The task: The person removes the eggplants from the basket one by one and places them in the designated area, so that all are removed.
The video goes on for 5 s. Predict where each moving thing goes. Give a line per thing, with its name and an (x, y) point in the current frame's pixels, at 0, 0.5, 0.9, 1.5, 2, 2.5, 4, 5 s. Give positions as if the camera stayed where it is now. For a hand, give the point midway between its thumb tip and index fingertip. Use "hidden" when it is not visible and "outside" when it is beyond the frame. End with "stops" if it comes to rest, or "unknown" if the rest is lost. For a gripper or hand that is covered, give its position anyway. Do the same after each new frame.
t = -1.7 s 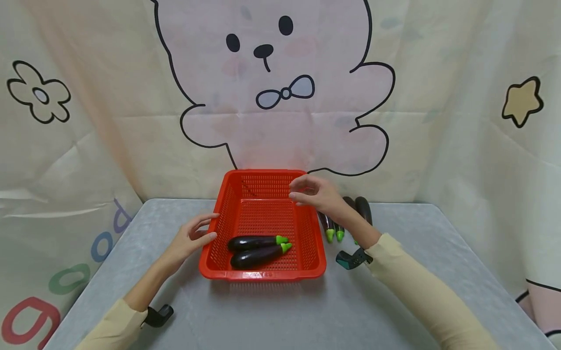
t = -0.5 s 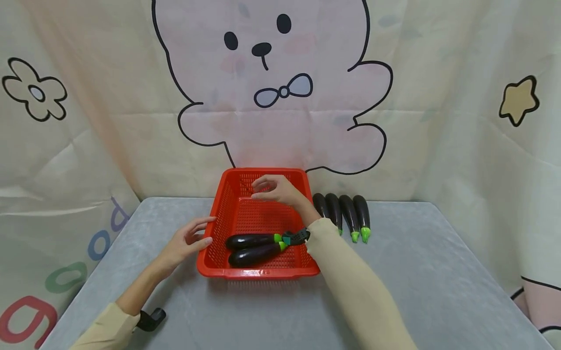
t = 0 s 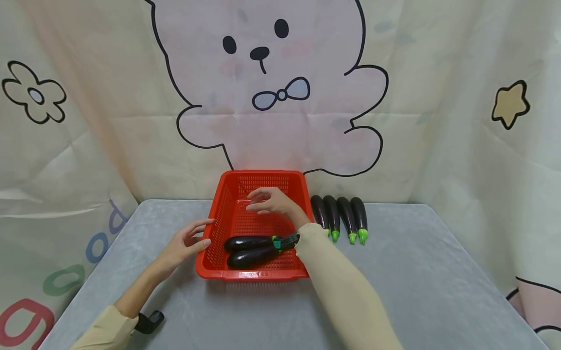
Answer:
dark purple eggplant with green stem: (252, 243) (252, 243) (252, 243) (252, 242) (251, 236) (248, 225) (253, 192) (281, 186)
right hand: (251, 205) (240, 223) (236, 231) (235, 243) (235, 231) (234, 214) (252, 174) (283, 166)

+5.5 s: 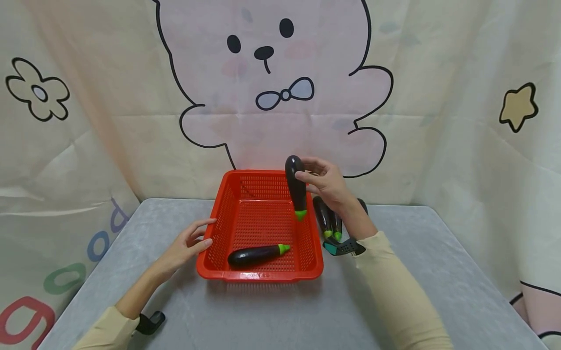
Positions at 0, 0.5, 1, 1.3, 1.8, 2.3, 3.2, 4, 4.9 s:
dark purple eggplant with green stem: (297, 187) (319, 188) (337, 195) (353, 202) (379, 211) (386, 217) (386, 217) (379, 217) (376, 220)
right hand: (302, 169) (324, 171) (341, 178) (356, 183) (381, 193) (393, 199) (394, 198) (387, 197) (390, 200)

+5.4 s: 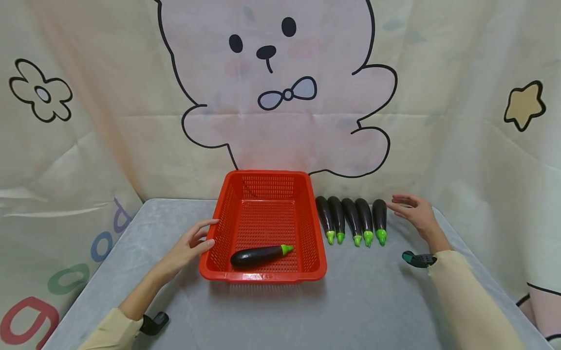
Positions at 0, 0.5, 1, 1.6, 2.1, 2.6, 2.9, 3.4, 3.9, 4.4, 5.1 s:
right hand: (396, 201) (391, 200) (376, 196) (354, 199) (334, 201) (306, 208) (291, 212) (269, 200) (262, 189) (254, 195) (242, 217)

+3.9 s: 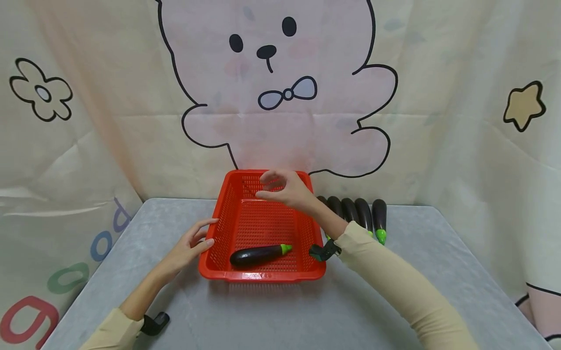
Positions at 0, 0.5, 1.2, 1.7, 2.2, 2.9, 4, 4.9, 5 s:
right hand: (262, 189) (254, 195) (242, 216) (239, 232) (240, 231) (245, 242) (242, 254) (238, 259) (239, 259)

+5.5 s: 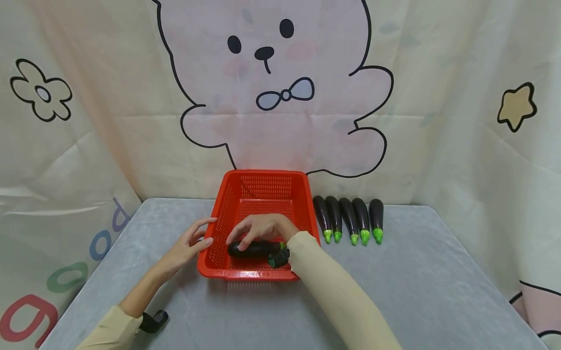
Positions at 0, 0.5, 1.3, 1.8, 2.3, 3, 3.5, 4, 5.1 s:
dark purple eggplant with green stem: (257, 250) (254, 242) (249, 240) (245, 229) (244, 213) (257, 204) (280, 199) (302, 198) (354, 190)
right hand: (235, 248) (232, 235) (232, 223) (236, 207) (243, 190) (261, 180) (284, 177) (308, 176) (365, 167)

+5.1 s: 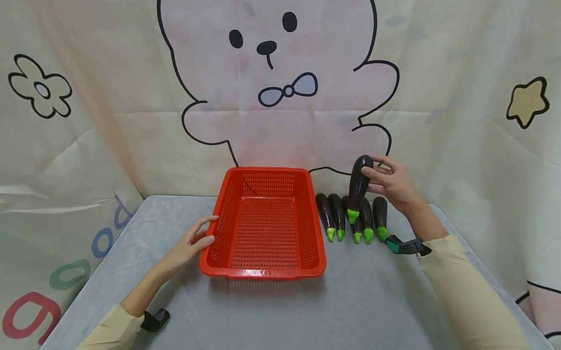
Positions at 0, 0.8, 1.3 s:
dark purple eggplant with green stem: (359, 188) (401, 214) (411, 222)
right hand: (370, 165) (412, 191) (422, 198)

